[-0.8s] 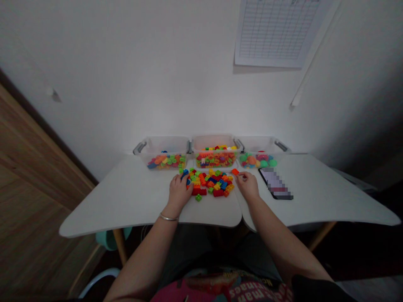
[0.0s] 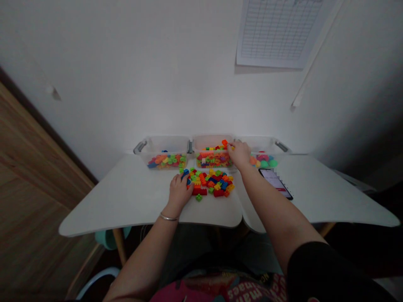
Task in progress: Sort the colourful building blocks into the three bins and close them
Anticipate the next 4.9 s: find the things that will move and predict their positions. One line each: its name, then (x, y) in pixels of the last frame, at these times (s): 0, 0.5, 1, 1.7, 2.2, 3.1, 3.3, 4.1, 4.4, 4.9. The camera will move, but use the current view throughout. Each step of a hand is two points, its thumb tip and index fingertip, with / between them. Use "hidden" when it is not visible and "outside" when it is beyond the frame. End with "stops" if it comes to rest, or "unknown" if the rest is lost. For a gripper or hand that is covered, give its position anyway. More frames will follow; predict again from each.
small yellow block: hidden (231, 178) (231, 178) (235, 179) (240, 168) (218, 147) hidden hidden hidden hidden
left hand: (191, 183)/(189, 175) (192, 183)/(189, 175) (192, 183)/(189, 175) (192, 183)/(188, 175) (192, 183)/(189, 175) (192, 183)/(189, 174) (192, 183)/(189, 174) (191, 181)/(190, 175) (187, 177)/(187, 170) (187, 174)/(186, 170)
right hand: (228, 145)/(228, 146) (237, 147)/(234, 143) (236, 179)/(228, 176) (238, 184)/(234, 177) (239, 170)/(241, 166) (219, 144)/(220, 143) (222, 141)/(222, 139) (238, 186)/(236, 182) (238, 188)/(235, 185) (238, 189)/(234, 187)

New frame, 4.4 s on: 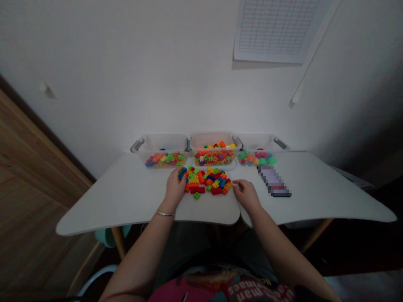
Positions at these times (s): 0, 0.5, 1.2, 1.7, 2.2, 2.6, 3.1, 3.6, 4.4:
narrow blue block: (183, 170) (183, 170) (185, 169) (199, 166) (198, 137) hidden hidden hidden hidden
small orange block: hidden hidden hidden hidden hidden hidden (190, 176) (189, 175) (198, 144)
left hand: (184, 176)/(184, 168) (183, 172)/(183, 168) (186, 172)/(187, 168) (200, 167)/(198, 166) (199, 139)/(196, 138) (200, 142)/(192, 132) (188, 155)/(188, 150) (189, 178)/(190, 173) (198, 146)/(197, 142)

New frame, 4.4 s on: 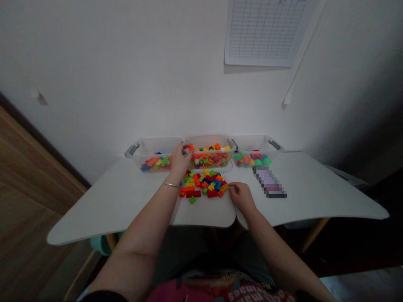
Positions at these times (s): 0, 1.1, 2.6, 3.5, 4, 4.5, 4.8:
wide blue block: (178, 183) (178, 183) (193, 144) (192, 152) stops
left hand: (192, 150)/(190, 145) (179, 159)/(178, 154) (195, 151)/(188, 139) (195, 150)/(188, 138) (179, 176)/(177, 170) (173, 191)/(172, 182) (176, 188)/(174, 183)

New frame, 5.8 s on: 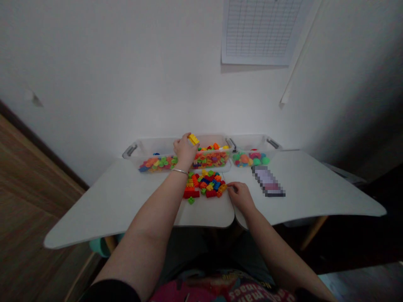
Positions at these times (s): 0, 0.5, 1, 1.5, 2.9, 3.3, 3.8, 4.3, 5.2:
yellow rectangular block: (193, 139) (194, 145) (195, 149) stops
small green block: hidden hidden hidden (184, 174) (183, 173) (185, 170) (196, 142) hidden hidden
left hand: (197, 145)/(190, 134) (197, 147)/(185, 136) (184, 147)/(180, 139) (173, 176)/(175, 169) (179, 183)/(182, 177) (187, 172)/(186, 167) (198, 144)/(195, 140) (196, 144)/(194, 141) (176, 178)/(181, 174)

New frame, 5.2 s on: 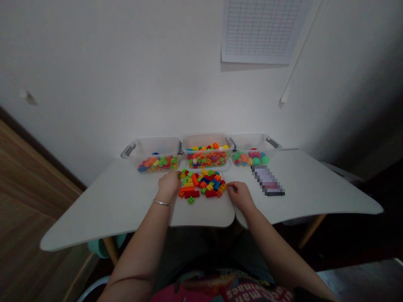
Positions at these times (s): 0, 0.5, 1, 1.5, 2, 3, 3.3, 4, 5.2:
small green block: (179, 174) (179, 175) (188, 139) (198, 142) hidden hidden hidden hidden hidden
small green block: hidden hidden hidden hidden hidden (184, 178) (183, 177) (178, 169) hidden
left hand: (176, 178)/(181, 174) (178, 177)/(180, 174) (188, 143)/(186, 138) (198, 145)/(196, 142) (195, 144)/(191, 134) (178, 176)/(187, 171) (180, 176)/(185, 173) (179, 171)/(180, 167) (194, 148)/(192, 140)

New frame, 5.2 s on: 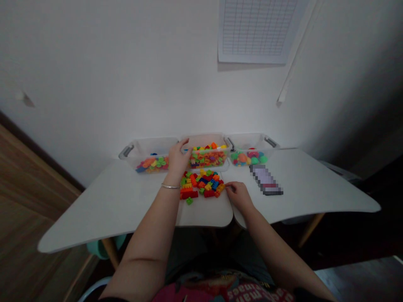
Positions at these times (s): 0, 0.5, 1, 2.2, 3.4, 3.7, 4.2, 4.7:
small yellow-orange block: hidden hidden (182, 178) (185, 143) hidden hidden hidden hidden
small red block: (184, 174) (184, 174) (184, 174) (184, 174) (184, 174) (182, 175) (179, 177) (189, 146)
left hand: (191, 149)/(189, 140) (180, 176)/(184, 172) (179, 180)/(184, 175) (186, 145)/(185, 140) (181, 177)/(189, 174) (179, 179)/(186, 174) (179, 178)/(181, 177) (191, 150)/(192, 146)

